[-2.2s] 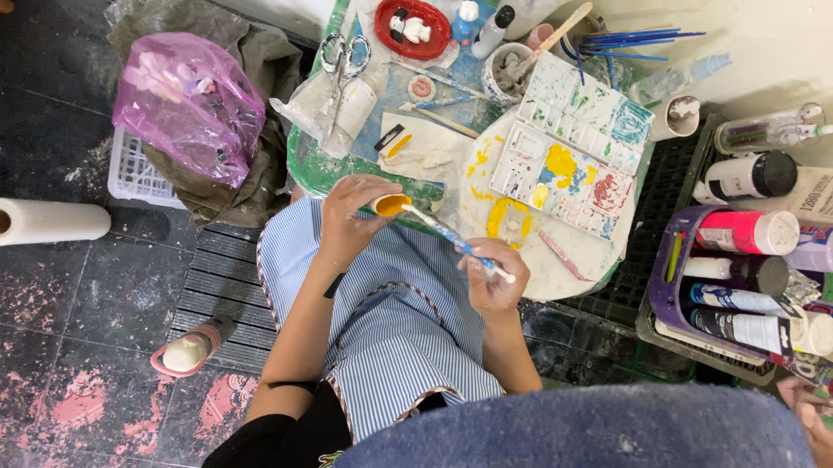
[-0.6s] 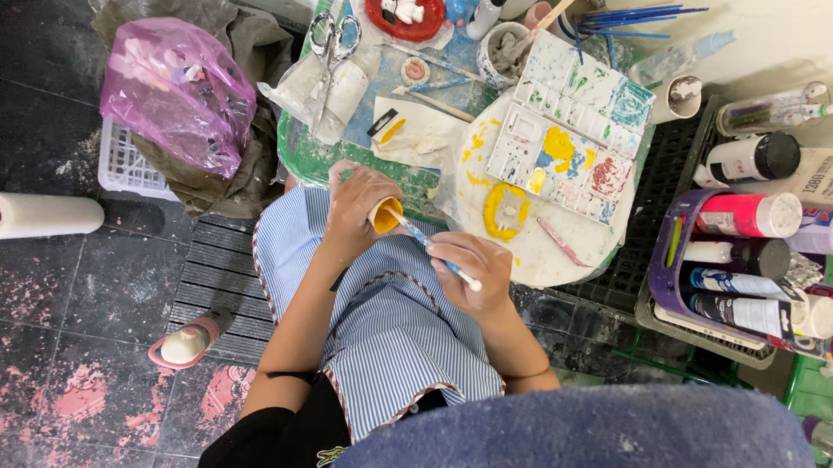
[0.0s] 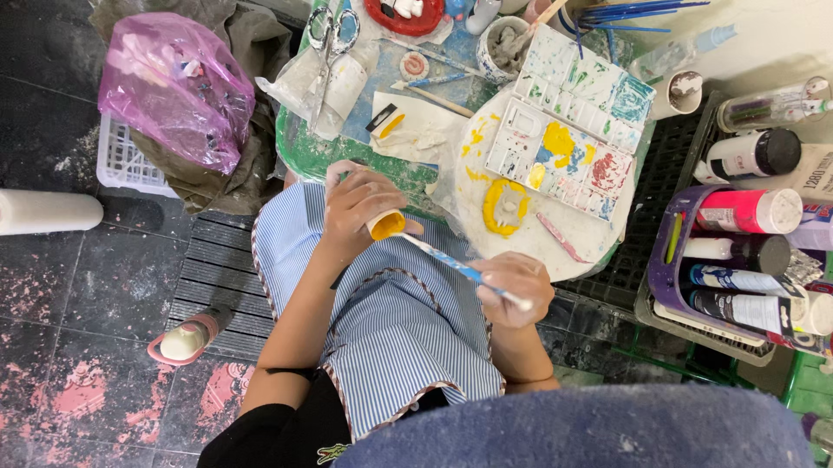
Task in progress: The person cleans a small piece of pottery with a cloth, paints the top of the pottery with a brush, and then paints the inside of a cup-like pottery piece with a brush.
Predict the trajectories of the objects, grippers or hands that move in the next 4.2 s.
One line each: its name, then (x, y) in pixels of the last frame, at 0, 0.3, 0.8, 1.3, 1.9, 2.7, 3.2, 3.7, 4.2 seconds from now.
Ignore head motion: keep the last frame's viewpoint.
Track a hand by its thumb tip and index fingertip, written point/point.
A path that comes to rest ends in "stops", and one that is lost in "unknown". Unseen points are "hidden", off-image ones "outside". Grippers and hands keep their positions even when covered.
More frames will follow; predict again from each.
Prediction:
yellow paint tube with cut end: (381, 220) (386, 217) (387, 216) (392, 215) (389, 211) (390, 212) (400, 200) (511, 223) (454, 169)
blue and white paintbrush: (462, 268) (441, 259) (427, 241) (460, 242) (448, 252) (448, 246) (499, 244) (633, 277) (604, 265)
left hand: (422, 231)/(402, 204) (424, 226)/(410, 198) (422, 219)/(411, 196) (427, 220)/(416, 196) (420, 210)/(412, 193) (423, 210)/(411, 194) (435, 203)/(419, 184) (533, 241)/(520, 212) (473, 178)/(462, 160)
right hand: (478, 287)/(491, 270) (454, 275)/(462, 261) (434, 251)/(436, 242) (500, 249)/(485, 242) (470, 263)/(468, 255) (474, 254)/(468, 248) (556, 258)/(535, 251) (676, 323)/(662, 306) (636, 302)/(626, 290)

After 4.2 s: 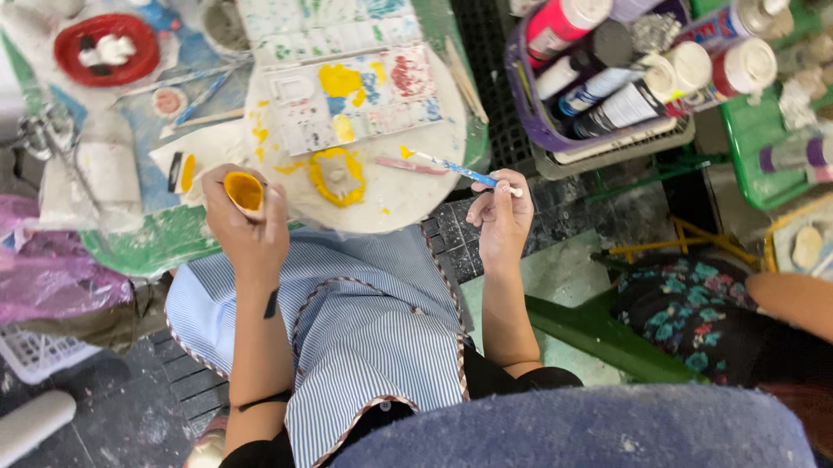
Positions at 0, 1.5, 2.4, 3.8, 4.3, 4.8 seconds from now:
yellow paint tube with cut end: (245, 194) (243, 196) (241, 198) (276, 234) (282, 238) (285, 238)
blue and white paintbrush: (462, 170) (348, 154) (363, 152) (306, 254) (288, 253) (304, 255)
left hand: (271, 188)/(246, 180) (267, 186)/(240, 178) (265, 187)/(239, 182) (287, 222)/(268, 208) (289, 226)/(270, 214) (292, 227)/(274, 214)
right hand: (507, 183)/(495, 177) (386, 161)/(381, 154) (406, 159)/(399, 153) (339, 273)/(335, 262) (299, 275)/(290, 262) (322, 263)/(318, 259)

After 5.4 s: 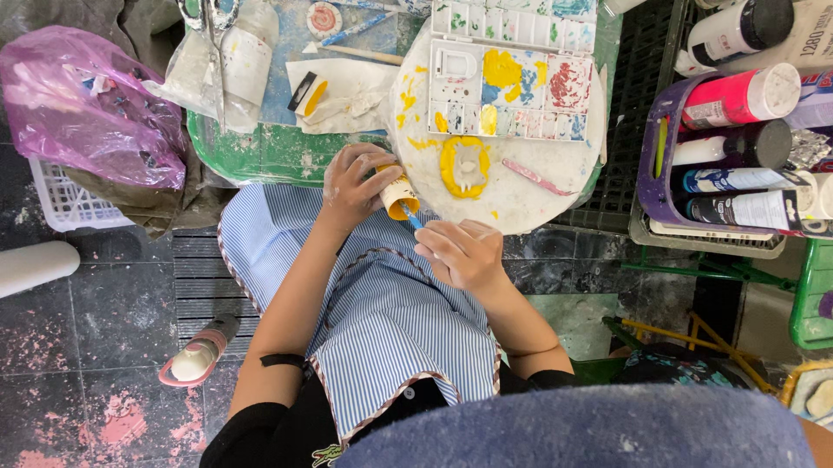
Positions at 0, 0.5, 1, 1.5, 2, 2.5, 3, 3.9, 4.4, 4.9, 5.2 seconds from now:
yellow paint tube with cut end: (396, 194) (395, 194) (398, 194) (395, 191) (387, 180) (354, 170) (349, 168) (362, 158) stops
blue and white paintbrush: (418, 224) (448, 229) (438, 231) (467, 231) (437, 235) (440, 235) (455, 220) (497, 139) (491, 141) (494, 143) (531, 146)
left hand: (403, 186)/(399, 167) (405, 188)/(398, 167) (405, 188)/(399, 168) (407, 189)/(397, 165) (384, 169)/(389, 160) (365, 164)/(375, 165) (368, 161)/(368, 163) (389, 177)/(363, 136) stops
right hand: (415, 242)/(422, 230) (463, 245)/(463, 237) (450, 245)/(455, 241) (511, 246)/(500, 234) (448, 264)/(456, 252) (461, 264)/(463, 250) (514, 219)/(492, 217) (534, 157)/(531, 152) (528, 160)/(525, 153) (534, 161)/(530, 154) (559, 164)/(558, 157)

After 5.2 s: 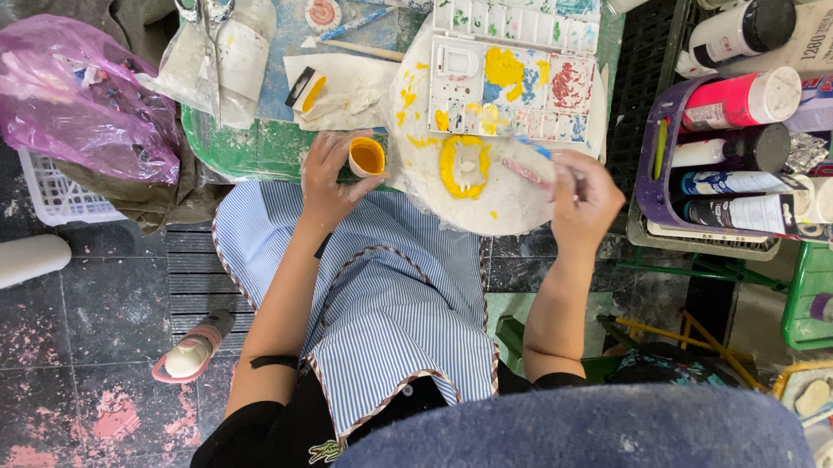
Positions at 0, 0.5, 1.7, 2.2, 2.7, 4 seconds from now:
yellow paint tube with cut end: (366, 159) (298, 138) (336, 120) (369, 5) (382, 3) (407, 201)
blue and white paintbrush: (534, 147) (539, 160) (550, 165) (577, 175) (572, 172) (508, 131)
left hand: (390, 178)/(367, 135) (319, 140)/(295, 123) (355, 140)/(335, 110) (381, 35)/outside (385, 20)/outside (400, 185)/(394, 183)
right hand: (561, 165)/(560, 158) (547, 190)/(522, 174) (531, 210)/(516, 227) (552, 213)/(536, 229) (546, 213)/(531, 230) (431, 188)/(466, 190)

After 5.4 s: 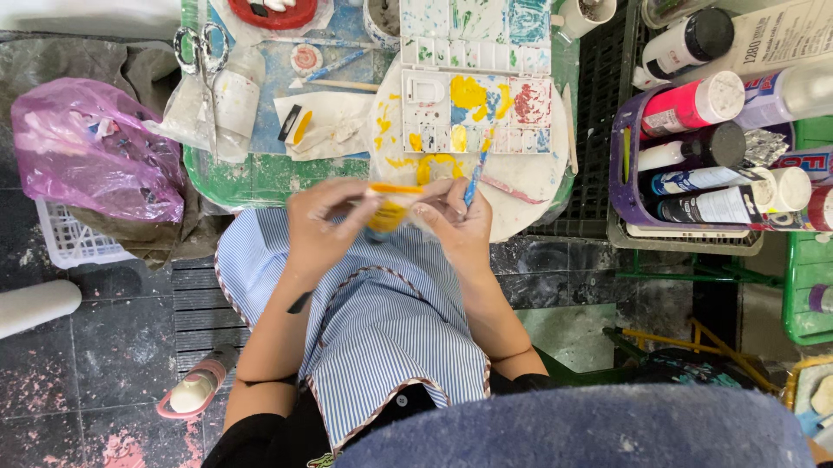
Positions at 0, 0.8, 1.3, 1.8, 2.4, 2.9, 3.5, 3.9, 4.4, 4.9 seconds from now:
yellow paint tube with cut end: (389, 208) (357, 42) (365, 44) (372, 48) stops
blue and white paintbrush: (479, 162) (570, 186) (549, 188) (531, 198) (601, 173) (755, 183) outside outside (408, 192) (274, 167)
red paint bottle with white cap: (819, 211) (819, 211) (819, 211) (819, 211) (819, 211) (819, 211) (806, 221) outside (480, 194) (368, 193)
left hand: (372, 199)/(370, 185) (341, 43)/(334, 28) (352, 46)/(344, 30) (441, 151)/(446, 142) (587, 194)/(586, 198) (736, 215)/(713, 201) (814, 212)/(793, 195) (807, 265)/(792, 209) (466, 238)/(434, 176) (329, 185)/(315, 178)
right hand: (424, 208)/(455, 210) (521, 218)/(528, 235) (512, 217)/(517, 233) (535, 222)/(512, 236) (576, 239)/(557, 241) (756, 287)/(760, 282) (770, 223)/(830, 231) (827, 295)/outside (553, 194)/(533, 146) (415, 186)/(416, 162)

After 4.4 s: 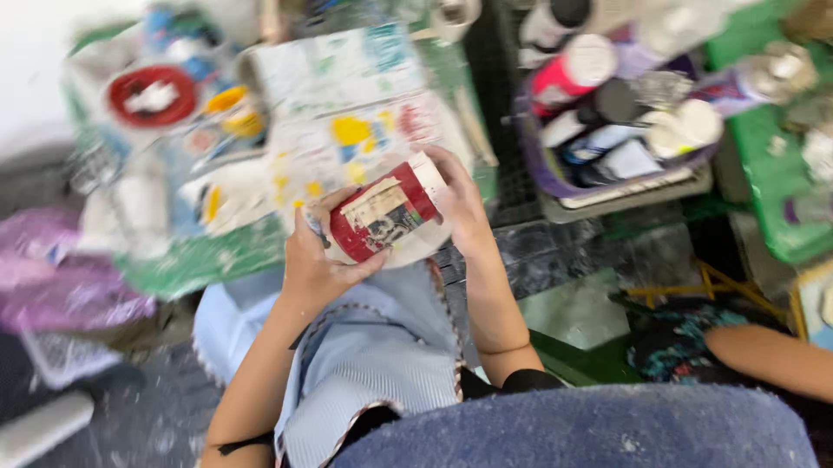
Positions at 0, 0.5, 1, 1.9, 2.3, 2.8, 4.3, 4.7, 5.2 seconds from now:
blue and white paintbrush: (314, 227) (194, 238) (185, 296) (183, 230) (167, 277) (169, 245) (177, 231) (192, 304) (171, 234)
red paint bottle with white cap: (387, 209) (282, 237) (256, 261) (265, 257) (252, 257) (257, 254) (268, 260) (258, 259) (259, 263)
left hand: (384, 253)/(333, 207) (249, 240)/(236, 236) (228, 276)/(210, 278) (216, 247)/(232, 238) (208, 271)/(207, 257) (206, 252)/(209, 240) (212, 248)/(224, 242) (272, 273)/(220, 258) (212, 247)/(226, 245)
right hand: (442, 193)/(424, 152) (323, 220)/(325, 195) (289, 215)/(284, 215) (288, 253)/(278, 215) (284, 222)/(281, 209) (298, 225)/(287, 204) (294, 272)/(278, 220) (294, 212)/(287, 213) (284, 292)/(267, 251)

